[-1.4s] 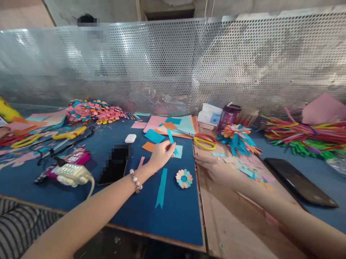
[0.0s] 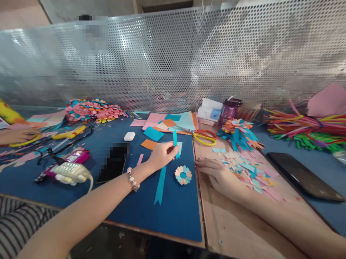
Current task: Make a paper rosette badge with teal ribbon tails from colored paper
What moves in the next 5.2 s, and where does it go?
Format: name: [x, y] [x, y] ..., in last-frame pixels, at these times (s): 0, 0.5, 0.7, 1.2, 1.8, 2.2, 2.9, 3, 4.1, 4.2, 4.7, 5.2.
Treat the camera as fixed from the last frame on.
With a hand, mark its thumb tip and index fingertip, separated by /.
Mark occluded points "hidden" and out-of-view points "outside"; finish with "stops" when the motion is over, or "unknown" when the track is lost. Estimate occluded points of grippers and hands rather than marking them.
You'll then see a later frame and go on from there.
teal paper ribbon tail: [176, 144] [177, 145] [177, 146] [179, 148] [180, 148] stops
left hand: [178, 147]/[175, 155] [179, 148]/[176, 156] [179, 149]/[176, 157] [181, 151]/[176, 159] [182, 152]/[175, 160] stops
right hand: [210, 172]/[195, 172] [211, 172]/[195, 170] [218, 167]/[204, 167] [213, 174]/[195, 172] [212, 175]/[199, 178] [211, 175]/[198, 177] [206, 177]/[196, 175] [206, 177]/[196, 174] [210, 173]/[197, 167] [210, 173]/[198, 168] [213, 172]/[198, 167] [211, 175]/[197, 176]

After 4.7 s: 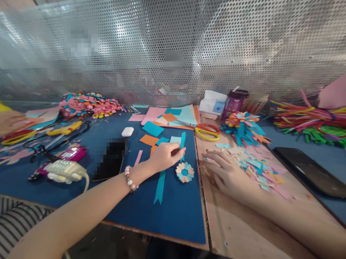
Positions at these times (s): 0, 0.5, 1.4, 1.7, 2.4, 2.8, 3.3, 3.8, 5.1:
right hand: [216, 169]/[200, 164] [214, 172]/[200, 173] [213, 173]/[197, 173] [210, 173]/[198, 170] [215, 170]/[200, 168] [215, 170]/[198, 165] [212, 172]/[199, 171] [215, 169]/[200, 167] [215, 167]/[198, 168]

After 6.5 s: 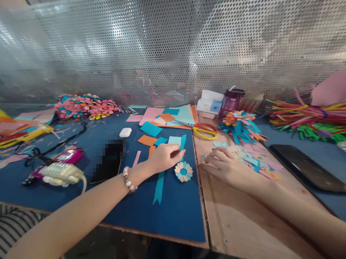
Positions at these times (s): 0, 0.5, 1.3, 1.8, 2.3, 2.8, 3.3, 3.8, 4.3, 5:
teal paper ribbon tail: [183, 147] [180, 144] [163, 163] [159, 179] [159, 183] [167, 213] [177, 159] [169, 140] [167, 142] [168, 143]
teal paper ribbon tail: [159, 186] [159, 186] [159, 186] [159, 186] [158, 187] [167, 218] [176, 162] [169, 142] [168, 145] [168, 145]
left hand: [184, 152]/[175, 159] [182, 148]/[175, 157] [167, 171]/[156, 178] [158, 177]/[149, 187] [152, 159]/[142, 166] [160, 167]/[154, 172] [163, 143]/[167, 148] [168, 140]/[167, 142] [166, 142]/[165, 142] [167, 143]/[166, 144]
right hand: [209, 167]/[202, 167] [206, 165]/[202, 166] [181, 157]/[179, 144] [161, 161]/[162, 160] [172, 183]/[154, 173] [172, 246]/[163, 200] [173, 161]/[183, 174] [166, 149]/[174, 153] [168, 151]/[173, 155] [168, 153]/[170, 155]

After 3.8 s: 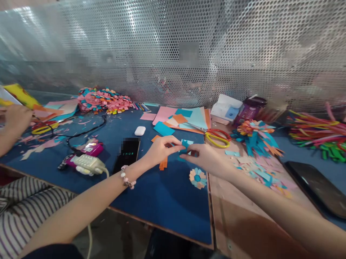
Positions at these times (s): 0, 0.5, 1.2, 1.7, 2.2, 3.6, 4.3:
teal paper ribbon tail: [184, 147] [182, 148] [182, 149] [182, 149] [183, 149] [181, 147] [182, 154]
teal paper ribbon tail: [184, 148] [182, 150] [182, 150] [182, 150] [182, 151] [181, 148] [182, 157]
right hand: [181, 155]/[188, 159] [182, 156]/[186, 160] [181, 158]/[182, 159] [180, 159]/[178, 159] [181, 159]/[179, 162] [186, 148]/[181, 145] [185, 150]/[185, 145]

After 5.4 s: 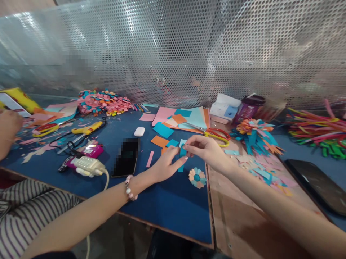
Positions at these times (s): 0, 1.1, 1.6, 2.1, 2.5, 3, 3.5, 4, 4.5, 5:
left hand: [186, 156]/[185, 159] [185, 153]/[190, 159] [186, 159]/[192, 166] [188, 164]/[194, 171] [188, 164]/[195, 171] [187, 163]/[194, 170] [188, 161]/[194, 169] [187, 160]/[193, 168] [187, 160]/[193, 169] [187, 162]/[190, 170]
right hand: [185, 147]/[186, 148] [185, 146]/[186, 145] [193, 147]/[189, 145] [194, 153]/[190, 149] [193, 153]/[190, 150] [193, 153]/[188, 150] [190, 150]/[189, 150] [190, 150]/[188, 148] [190, 151]/[188, 149] [192, 145]/[189, 145]

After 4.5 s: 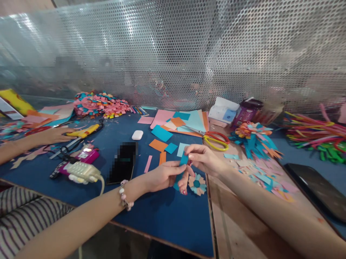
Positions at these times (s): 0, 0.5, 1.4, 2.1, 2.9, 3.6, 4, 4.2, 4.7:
teal paper ribbon tail: [183, 163] [184, 163] [186, 166] [181, 157] [181, 161] [175, 163] [172, 166] stops
teal paper ribbon tail: [183, 165] [183, 164] [185, 168] [181, 159] [181, 163] [175, 165] [172, 167] [172, 167] [170, 165]
left hand: [187, 166]/[193, 176] [187, 168]/[190, 177] [188, 172]/[191, 182] [185, 160]/[186, 170] [177, 149]/[187, 159] [179, 154]/[186, 160] [177, 153]/[183, 158] [177, 153]/[183, 157] [175, 150]/[178, 157]
right hand: [189, 157]/[188, 155] [192, 150]/[189, 150] [189, 154]/[185, 157] [181, 157]/[186, 163] [186, 162]/[181, 162] [186, 180]/[174, 177] [182, 185]/[172, 182] [181, 184]/[172, 183] [186, 174]/[177, 169]

